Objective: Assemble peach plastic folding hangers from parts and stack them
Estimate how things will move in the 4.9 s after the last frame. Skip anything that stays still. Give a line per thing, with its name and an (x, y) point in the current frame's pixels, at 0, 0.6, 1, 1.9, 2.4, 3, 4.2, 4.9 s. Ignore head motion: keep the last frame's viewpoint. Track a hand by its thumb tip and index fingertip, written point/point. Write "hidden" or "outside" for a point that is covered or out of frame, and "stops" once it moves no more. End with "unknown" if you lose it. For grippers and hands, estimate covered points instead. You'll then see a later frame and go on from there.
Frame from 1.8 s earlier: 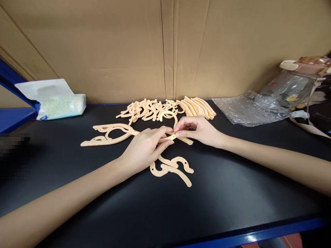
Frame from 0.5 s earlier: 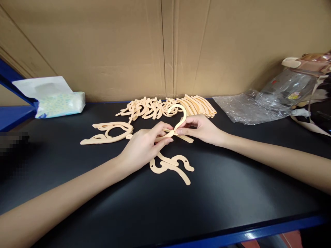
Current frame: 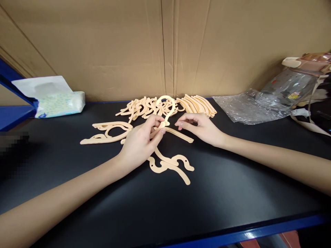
peach folding hanger body with hook: (164, 125) (156, 122) (160, 127) (164, 137) (166, 142) (166, 142) (175, 118) (190, 132)
left hand: (165, 129)/(164, 123) (157, 120)/(157, 125) (158, 122)/(151, 137) (166, 135)/(168, 139) (169, 139)/(170, 143) (172, 142)/(165, 145) (170, 133)/(167, 130) (173, 144)/(181, 139)
right hand: (176, 124)/(177, 129) (180, 126)/(179, 130) (171, 136)/(188, 139) (183, 144)/(182, 142) (184, 143)/(182, 140) (184, 144)/(184, 140) (190, 127)/(190, 127) (183, 145)/(185, 129)

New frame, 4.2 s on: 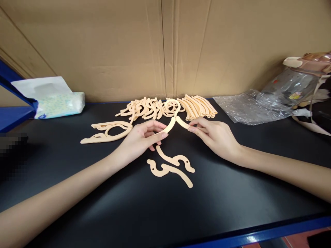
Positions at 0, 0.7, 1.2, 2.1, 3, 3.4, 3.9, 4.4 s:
peach folding hanger body with hook: (175, 118) (191, 134) (197, 147) (191, 148) (191, 149) (188, 158) (189, 157) (196, 152)
peach notched hanger end piece: (175, 160) (175, 160) (175, 160) (180, 165) (153, 134) (148, 139) (147, 144) (149, 149)
left hand: (171, 134)/(167, 131) (174, 145)/(181, 141) (172, 144)/(177, 139) (182, 172)/(187, 166) (157, 137)/(147, 143) (156, 149)/(139, 146) (157, 153)/(142, 150) (160, 158)/(145, 156)
right hand: (191, 128)/(191, 128) (184, 146)/(186, 130) (185, 150)/(198, 148) (184, 153)/(187, 148) (187, 150)/(192, 149) (191, 158)/(193, 161) (191, 158)/(194, 164) (185, 161)/(183, 154)

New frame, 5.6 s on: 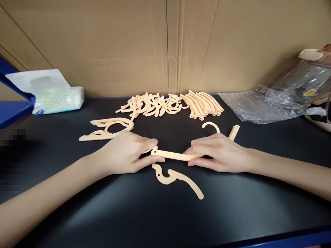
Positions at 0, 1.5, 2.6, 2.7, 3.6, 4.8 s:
peach folding hanger body with hook: (202, 155) (202, 154) (202, 155) (202, 155) (205, 152) (196, 145)
peach notched hanger end piece: (151, 149) (145, 148) (170, 141) (172, 145) (172, 151) (167, 136)
left hand: (163, 158)/(144, 157) (162, 155)/(154, 139) (164, 159)/(160, 147) (165, 159)/(161, 149) (163, 155)/(166, 150) (162, 150)/(166, 138)
right hand: (190, 164)/(188, 161) (191, 162)/(189, 159) (191, 164)/(193, 160) (190, 164)/(194, 158) (188, 166)/(197, 155) (194, 144)/(197, 145)

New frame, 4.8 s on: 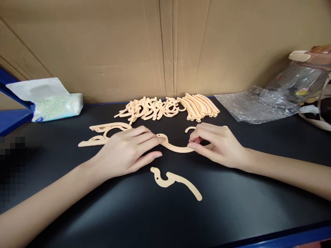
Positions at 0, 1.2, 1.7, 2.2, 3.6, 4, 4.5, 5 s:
peach folding hanger body with hook: (193, 147) (176, 154) (155, 156) (154, 156) (142, 161) (132, 156) (134, 154) (137, 151)
peach notched hanger end piece: (164, 140) (162, 135) (157, 131) (156, 130) (160, 138) (160, 137) (162, 136) (164, 135)
peach notched hanger end piece: (174, 178) (174, 178) (174, 178) (174, 179) (207, 165) (206, 154) (197, 147) (195, 147)
left hand: (159, 153)/(163, 141) (160, 151)/(164, 137) (159, 148)/(161, 135) (158, 145)/(161, 136) (153, 139)/(163, 133) (179, 161)/(177, 151) (180, 158)/(180, 157) (181, 159)/(181, 160)
right hand: (190, 146)/(194, 147) (191, 168)/(186, 162) (187, 150)/(184, 149) (188, 196)/(186, 174) (205, 173)/(211, 167) (213, 150)/(214, 160) (195, 149)/(199, 152) (195, 150)/(199, 153)

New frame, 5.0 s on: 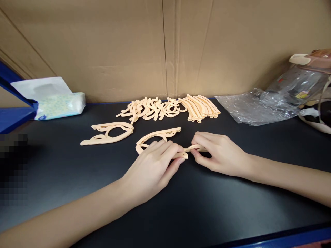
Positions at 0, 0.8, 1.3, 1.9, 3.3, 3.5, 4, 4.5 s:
peach folding hanger body with hook: (139, 149) (142, 146) (143, 147) (144, 146) (142, 148) (142, 148) (153, 159) (151, 160)
peach notched hanger end piece: (165, 134) (163, 130) (164, 127) (163, 126) (159, 127) (160, 126) (162, 124) (163, 128)
peach notched hanger end piece: (195, 147) (197, 154) (197, 155) (195, 158) (205, 159) stops
left hand: (181, 159)/(182, 159) (183, 159)/(185, 152) (183, 162)/(187, 155) (184, 161)/(188, 158) (186, 168)/(173, 171) (185, 167)/(173, 169) (172, 145)/(168, 124) (169, 143)/(167, 131)
right hand: (196, 150)/(200, 153) (194, 154)/(201, 160) (195, 155)/(202, 160) (196, 158)/(204, 163) (197, 176)/(199, 168) (198, 177)/(199, 169) (204, 182)/(201, 175) (204, 181)/(202, 173)

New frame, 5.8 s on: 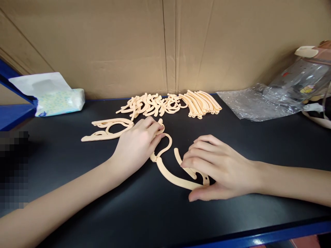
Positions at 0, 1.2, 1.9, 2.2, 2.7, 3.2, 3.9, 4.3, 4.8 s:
peach folding hanger body with hook: (157, 159) (158, 159) (159, 167) (159, 170) (158, 171) (186, 176) (206, 153) (203, 154) (207, 147)
peach notched hanger end piece: (160, 128) (160, 129) (169, 135) (170, 136) (171, 139) (174, 144) (180, 142) (174, 144) (177, 143)
peach notched hanger end piece: (190, 171) (178, 175) (185, 151) (184, 150) (183, 150) (189, 143) (179, 155) stops
left hand: (163, 133)/(162, 132) (162, 133)/(161, 131) (173, 141)/(172, 137) (174, 143)/(174, 139) (166, 137)/(176, 139) (165, 145)/(178, 136) (176, 162)/(186, 132) (181, 170)/(187, 128) (181, 172)/(185, 126)
right hand: (188, 200)/(186, 171) (198, 183)/(183, 185) (191, 153)/(183, 150) (191, 152)/(185, 148) (191, 151)/(188, 148) (197, 142)/(189, 140) (193, 151)/(183, 141) (190, 164)/(177, 145) (193, 147)/(186, 135)

